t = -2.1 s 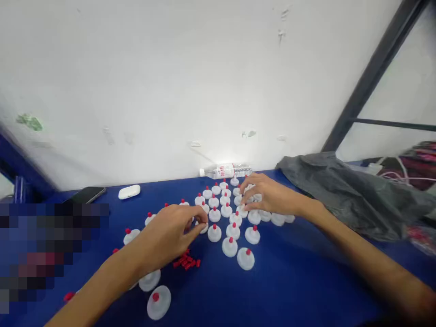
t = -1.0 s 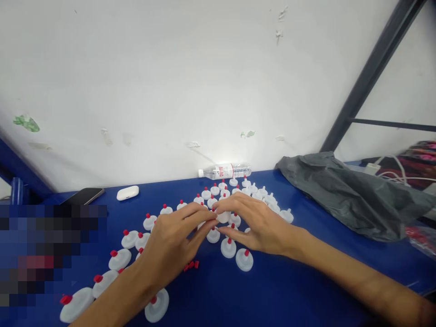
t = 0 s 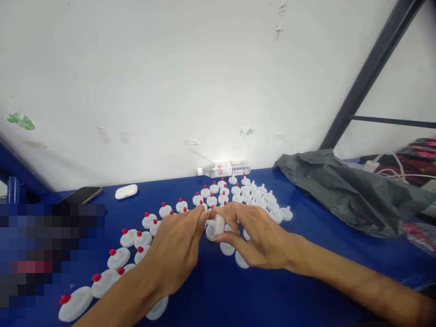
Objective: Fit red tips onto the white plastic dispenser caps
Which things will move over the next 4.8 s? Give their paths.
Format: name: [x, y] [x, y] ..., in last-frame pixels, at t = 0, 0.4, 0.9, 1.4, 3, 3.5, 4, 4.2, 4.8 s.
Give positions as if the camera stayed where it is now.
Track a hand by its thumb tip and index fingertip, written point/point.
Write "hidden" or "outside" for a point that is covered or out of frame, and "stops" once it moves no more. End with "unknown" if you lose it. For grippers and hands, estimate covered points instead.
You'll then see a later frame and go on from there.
white plastic dispenser cap: [217, 224] [234, 194] [237, 199] [237, 199] hidden hidden hidden hidden hidden
white plastic dispenser cap: hidden hidden hidden hidden [217, 215] [223, 212] [238, 190] [237, 191] hidden
left hand: [204, 213]/[198, 239] [202, 225]/[196, 237] [194, 258]/[199, 259] [197, 245]/[202, 249] [194, 223]/[205, 231] [207, 212]/[208, 226] [192, 259]/[194, 252] [189, 253]/[193, 255] [197, 228]/[200, 233]
right hand: [215, 236]/[234, 239] [233, 201]/[222, 188] [236, 195]/[236, 192] [235, 200]/[237, 199] [217, 230]/[222, 230] [217, 219]/[209, 206] [236, 188]/[238, 187] [234, 194]/[237, 195] [231, 177]/[241, 190]

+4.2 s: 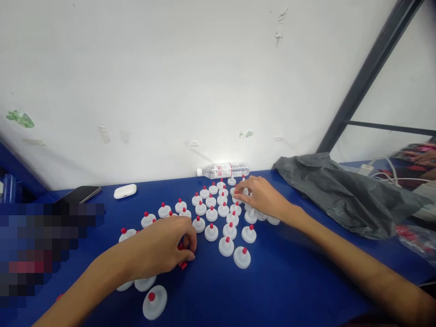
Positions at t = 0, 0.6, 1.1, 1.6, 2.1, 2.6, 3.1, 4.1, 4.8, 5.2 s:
white plastic dispenser cap: hidden [233, 181] [224, 201] [221, 213] [219, 211] [216, 216] [253, 167] hidden hidden hidden
white plastic dispenser cap: hidden hidden hidden hidden hidden hidden hidden hidden [256, 171] [233, 194]
small red tip: hidden hidden [201, 205] [209, 212] [207, 212] hidden hidden hidden hidden hidden
left hand: [188, 254]/[191, 255] [196, 229]/[199, 234] [202, 207]/[207, 204] [205, 214]/[213, 216] [205, 214]/[205, 225] [208, 219]/[202, 240] [197, 247]/[190, 248] unknown
right hand: [232, 195]/[235, 196] [230, 178]/[240, 192] [224, 209]/[216, 201] [216, 227]/[213, 212] [220, 223]/[219, 222] [222, 232]/[226, 241] [258, 168]/[245, 165] [240, 192]/[238, 199] [255, 172]/[255, 173] [231, 201]/[230, 186]

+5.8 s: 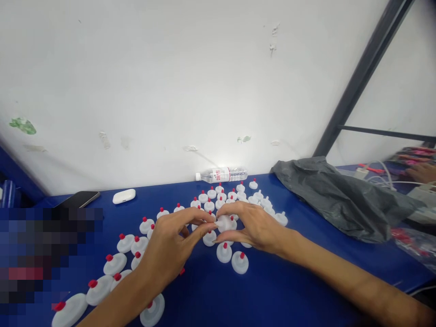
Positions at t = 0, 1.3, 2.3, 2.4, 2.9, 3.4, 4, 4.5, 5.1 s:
white plastic dispenser cap: [225, 223] [217, 226] [252, 189] [251, 190] hidden hidden hidden hidden hidden
white plastic dispenser cap: hidden hidden hidden hidden [244, 194] [240, 188] [227, 223] [223, 224] [220, 224]
small red tip: hidden hidden hidden hidden [180, 259] [193, 242] [210, 220] [214, 221] [210, 223]
left hand: [215, 221]/[217, 224] [211, 226]/[207, 248] [176, 242]/[176, 247] [176, 240]/[176, 246] [178, 249]/[179, 253] [183, 242]/[185, 247] [206, 224]/[213, 222] [208, 226]/[216, 223] [203, 225]/[204, 241]
right hand: [219, 243]/[217, 217] [215, 242]/[211, 230] [249, 185]/[250, 187] [249, 184]/[249, 187] [243, 190]/[243, 191] [237, 192]/[236, 185] [217, 237]/[219, 221] [215, 238]/[218, 221] [219, 241]/[222, 236]

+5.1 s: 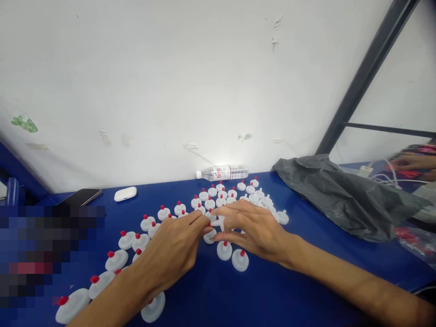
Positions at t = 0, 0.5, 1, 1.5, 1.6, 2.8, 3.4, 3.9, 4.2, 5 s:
white plastic dispenser cap: [219, 222] [216, 218] [244, 186] hidden hidden hidden hidden hidden hidden hidden
white plastic dispenser cap: hidden hidden hidden hidden [246, 198] [222, 220] [218, 220] [248, 183] [243, 193] [242, 192]
small red tip: [210, 221] [207, 223] [245, 180] hidden hidden hidden hidden hidden hidden hidden
small red tip: hidden hidden hidden hidden [205, 234] [211, 220] [231, 193] [242, 180] [242, 189] [243, 188]
left hand: [203, 223]/[203, 239] [205, 227]/[204, 234] [179, 269]/[184, 266] [196, 248]/[193, 251] [201, 234]/[197, 240] [210, 221]/[216, 218] [206, 219]/[203, 239] [184, 247]/[185, 245] [181, 253]/[183, 254] unknown
right hand: [218, 239]/[222, 234] [218, 229]/[209, 218] [245, 183]/[246, 181] [241, 187]/[244, 187] [241, 196]/[245, 196] [217, 237]/[214, 218] [218, 233]/[215, 230] [241, 185]/[240, 181] [241, 190]/[244, 190] [254, 190]/[256, 193]

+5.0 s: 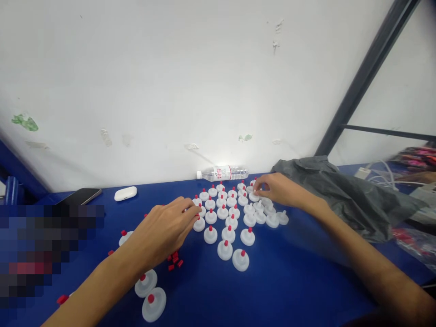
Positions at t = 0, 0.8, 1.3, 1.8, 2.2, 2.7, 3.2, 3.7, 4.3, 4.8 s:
white plastic dispenser cap: [255, 195] [226, 221] [220, 222] [220, 221] [256, 183] [251, 190] stops
white plastic dispenser cap: hidden hidden hidden hidden hidden hidden [264, 193] [239, 197] [228, 226] [228, 226]
small red tip: hidden [215, 214] [209, 219] [210, 224] [249, 181] [250, 183] stops
small red tip: hidden hidden hidden hidden hidden hidden [201, 216] [207, 217] [217, 223] [212, 221]
right hand: [254, 190]/[256, 194] [218, 238]/[217, 217] [219, 235]/[223, 232] [219, 230]/[210, 227] [249, 184]/[249, 183] [250, 194]/[253, 195] [261, 190]/[262, 193] [234, 206]/[232, 192] [223, 243]/[219, 221] [221, 246]/[219, 228]

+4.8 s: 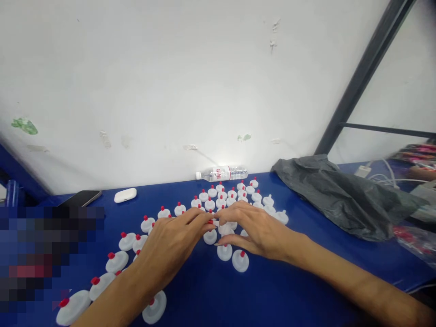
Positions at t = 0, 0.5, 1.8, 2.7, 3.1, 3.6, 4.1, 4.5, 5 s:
white plastic dispenser cap: [226, 226] [223, 230] [261, 192] stops
white plastic dispenser cap: hidden hidden hidden [264, 180] [242, 197] [235, 209] [233, 215] [230, 219] [229, 225]
small red tip: hidden hidden hidden [193, 224] [204, 268] [214, 262] [220, 258] [211, 247] [214, 226]
left hand: [211, 224]/[212, 223] [209, 227]/[203, 247] [176, 243]/[175, 249] [194, 236]/[188, 236] [192, 253]/[190, 247] [209, 261]/[212, 265] [218, 262]/[219, 263] [209, 250]/[208, 254] [209, 230]/[214, 233]
right hand: [220, 247]/[218, 229] [222, 244]/[225, 245] [261, 183]/[264, 184] [262, 184]/[263, 178] [242, 207]/[236, 194] [236, 217]/[229, 204] [232, 224]/[222, 210] [232, 228]/[222, 212] [228, 238]/[218, 218]

